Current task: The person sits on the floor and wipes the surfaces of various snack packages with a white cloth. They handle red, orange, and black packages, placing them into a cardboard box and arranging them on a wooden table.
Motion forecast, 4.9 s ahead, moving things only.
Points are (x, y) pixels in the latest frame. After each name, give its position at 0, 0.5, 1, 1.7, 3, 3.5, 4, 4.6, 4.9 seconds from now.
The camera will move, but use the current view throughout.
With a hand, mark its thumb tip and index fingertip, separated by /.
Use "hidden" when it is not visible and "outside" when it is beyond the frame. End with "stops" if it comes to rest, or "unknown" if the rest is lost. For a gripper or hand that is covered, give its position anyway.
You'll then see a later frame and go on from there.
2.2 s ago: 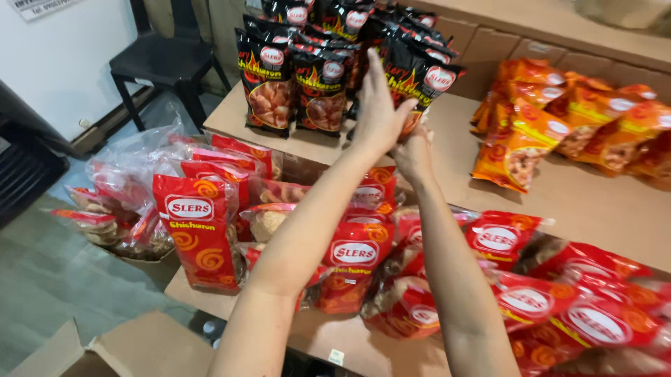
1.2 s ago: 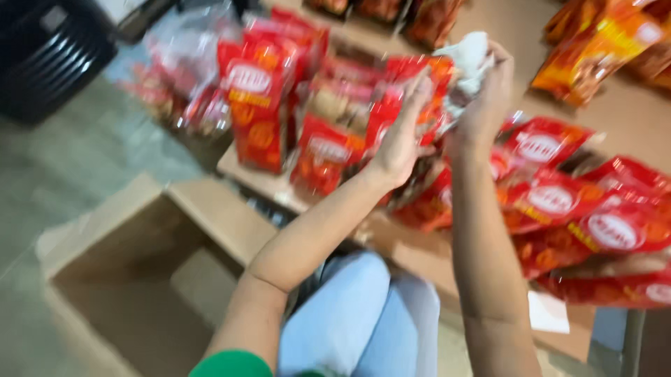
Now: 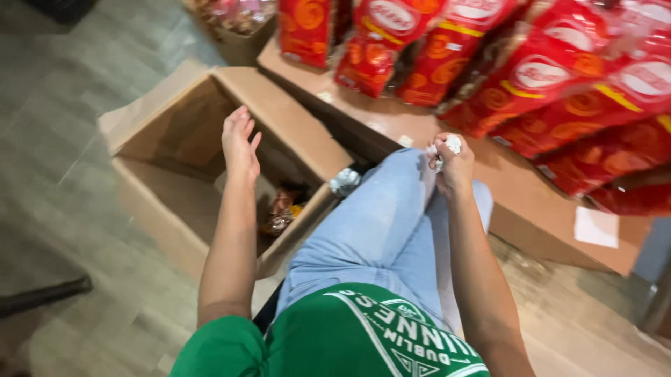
white cloth: (445, 150) (304, 163) (287, 182) (290, 183) (301, 165) (482, 219) (533, 227) (518, 208) (511, 200)
orange chicharon bag: (283, 218) (283, 218) (276, 202) (291, 198) (251, 190) (418, 186) (478, 203) (467, 205) (474, 207)
black chicharon bag: (283, 199) (283, 199) (283, 199) (290, 197) (250, 168) (314, 189) (390, 214) (395, 222) (395, 222)
open cardboard box: (220, 173) (220, 173) (212, 155) (211, 140) (248, 154) (201, 154) stops
left hand: (249, 113)/(249, 108) (278, 193)/(284, 197) (278, 218)/(255, 210) (297, 207)/(281, 185) (257, 205)/(248, 188) (353, 191)/(375, 160) (445, 198)/(436, 189) (404, 175)/(404, 174) (394, 183)/(398, 173)
right hand: (433, 141)/(438, 139) (291, 160)/(289, 162) (285, 189)/(294, 188) (288, 182)/(295, 187) (294, 165)/(294, 167) (483, 215)/(469, 195) (533, 222)/(538, 206) (470, 182)/(463, 180) (391, 196)/(394, 180)

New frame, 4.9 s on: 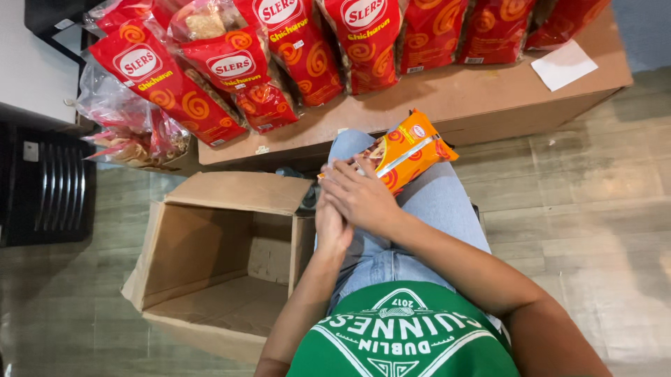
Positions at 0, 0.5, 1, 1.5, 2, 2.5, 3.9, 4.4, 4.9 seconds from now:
white cloth: (424, 128) (414, 124) (368, 146) (444, 91) (356, 45) (356, 44) (366, 56) (437, 28) outside
orange chicharon bag: (393, 159) (372, 172) (385, 165) (387, 129) (407, 49) (393, 10) (402, 63) (396, 75) (402, 50)
left hand: (332, 187)/(333, 175) (325, 186)/(328, 175) (328, 185)/(328, 175) (342, 121)/(340, 109) (361, 85)/(374, 87) (337, 25)/(356, 22) (386, 83)/(368, 60) (384, 71)/(371, 36) (385, 91)/(385, 41)
right hand: (326, 202)/(321, 188) (413, 120)/(405, 114) (368, 176)/(355, 157) (451, 92)/(444, 92) (366, 55)/(365, 39) (375, 54)/(371, 37) (372, 61)/(356, 50) (444, 26)/(435, 24) outside

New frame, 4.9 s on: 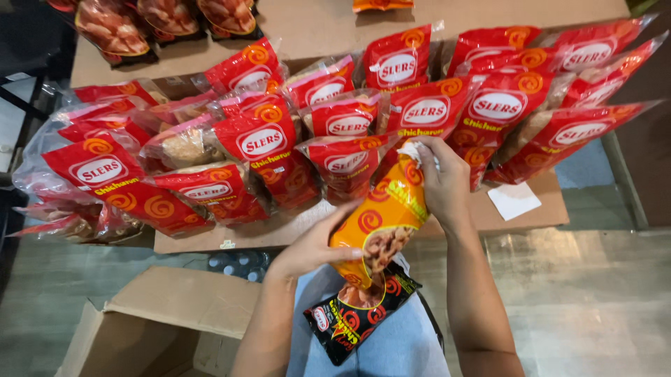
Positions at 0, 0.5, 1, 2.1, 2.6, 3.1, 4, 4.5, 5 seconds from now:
white cloth: (411, 153) (358, 232) (433, 214) (431, 107) outside outside outside outside outside
orange chicharon bag: (383, 220) (371, 181) (400, 189) (410, 55) outside outside outside outside outside
black chicharon bag: (360, 311) (360, 311) (360, 311) (295, 107) outside outside stops
left hand: (365, 261)/(367, 206) (363, 242)/(354, 201) (387, 260)/(379, 210) (285, 90)/(264, 58) outside outside outside outside outside
right hand: (423, 153)/(414, 147) (371, 255)/(358, 240) (416, 219)/(425, 198) (416, 104)/(433, 88) outside outside outside outside outside

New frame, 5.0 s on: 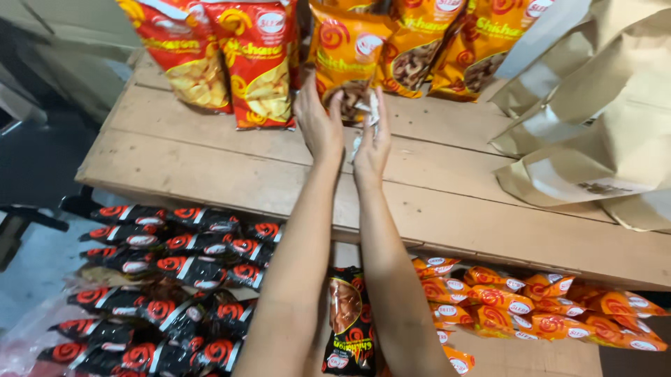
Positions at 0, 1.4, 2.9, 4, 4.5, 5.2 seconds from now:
white cloth: (368, 115) (368, 112) (376, 162) (363, 370) outside outside
orange chicharon bag: (346, 61) (342, 28) (344, 41) hidden hidden hidden
black chicharon bag: (349, 319) (349, 319) (349, 319) (351, 314) (339, 372) outside
left hand: (348, 82)/(312, 56) (368, 77)/(313, 32) (354, 158)/(353, 144) (356, 359)/(327, 331) outside outside
right hand: (369, 113)/(380, 83) (372, 110)/(364, 109) (392, 119)/(387, 128) (361, 374)/(368, 343) outside outside

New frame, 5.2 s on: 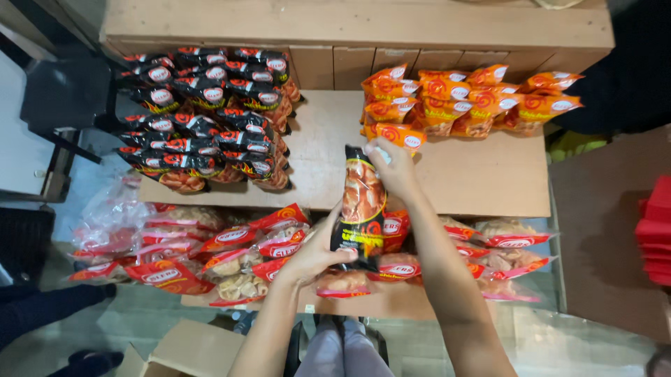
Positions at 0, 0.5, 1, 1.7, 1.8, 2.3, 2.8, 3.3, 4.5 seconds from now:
white cloth: (380, 155) (350, 189) (398, 149) (376, 217) (387, 212) (380, 221) (396, 197) (386, 231) (358, 173)
black chicharon bag: (362, 207) (355, 210) (366, 220) (354, 201) (360, 207) (359, 198) (372, 235) (371, 202) (338, 146)
left hand: (365, 263)/(352, 200) (353, 203)/(353, 186) (361, 218)/(361, 196) (349, 205)/(331, 185) (356, 210)/(337, 184) (368, 207)/(336, 170) (376, 215)/(393, 225) (360, 191)/(381, 193) (345, 144)/(333, 134)
right hand: (366, 153)/(363, 150) (354, 205)/(346, 182) (403, 159)/(395, 136) (387, 230)/(384, 199) (395, 215)/(393, 184) (377, 225)/(383, 203) (394, 196)/(385, 176) (383, 241)/(367, 223) (351, 175)/(368, 152)

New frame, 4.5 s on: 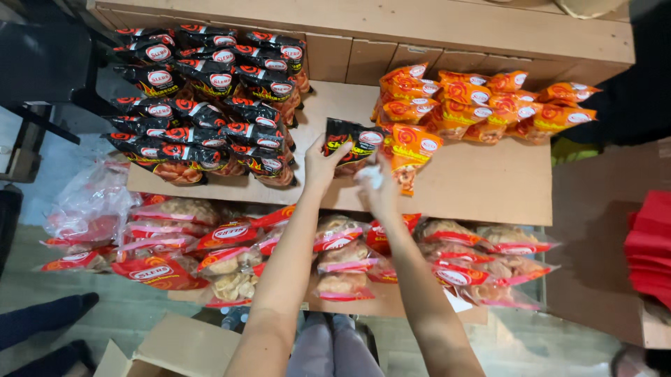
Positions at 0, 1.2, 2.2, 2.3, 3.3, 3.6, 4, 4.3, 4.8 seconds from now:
white cloth: (369, 176) (345, 98) hidden hidden hidden (399, 302) (404, 301) stops
black chicharon bag: (351, 147) (335, 63) (334, 83) (334, 83) hidden hidden hidden hidden hidden
left hand: (361, 146)/(348, 134) (334, 95)/(320, 78) (353, 217)/(360, 209) (375, 233)/(376, 227) (320, 303)/(316, 287) (322, 299)/(312, 290) (322, 290)/(309, 280) (328, 286)/(317, 273) (323, 295)/(314, 279)
right hand: (363, 179)/(381, 155) (338, 92)/(351, 79) (384, 221)/(377, 220) (403, 229)/(392, 238) (379, 308)/(383, 302) (397, 299)/(401, 297) (397, 300)/(408, 290) (397, 302)/(410, 290) (396, 306)/(408, 295)

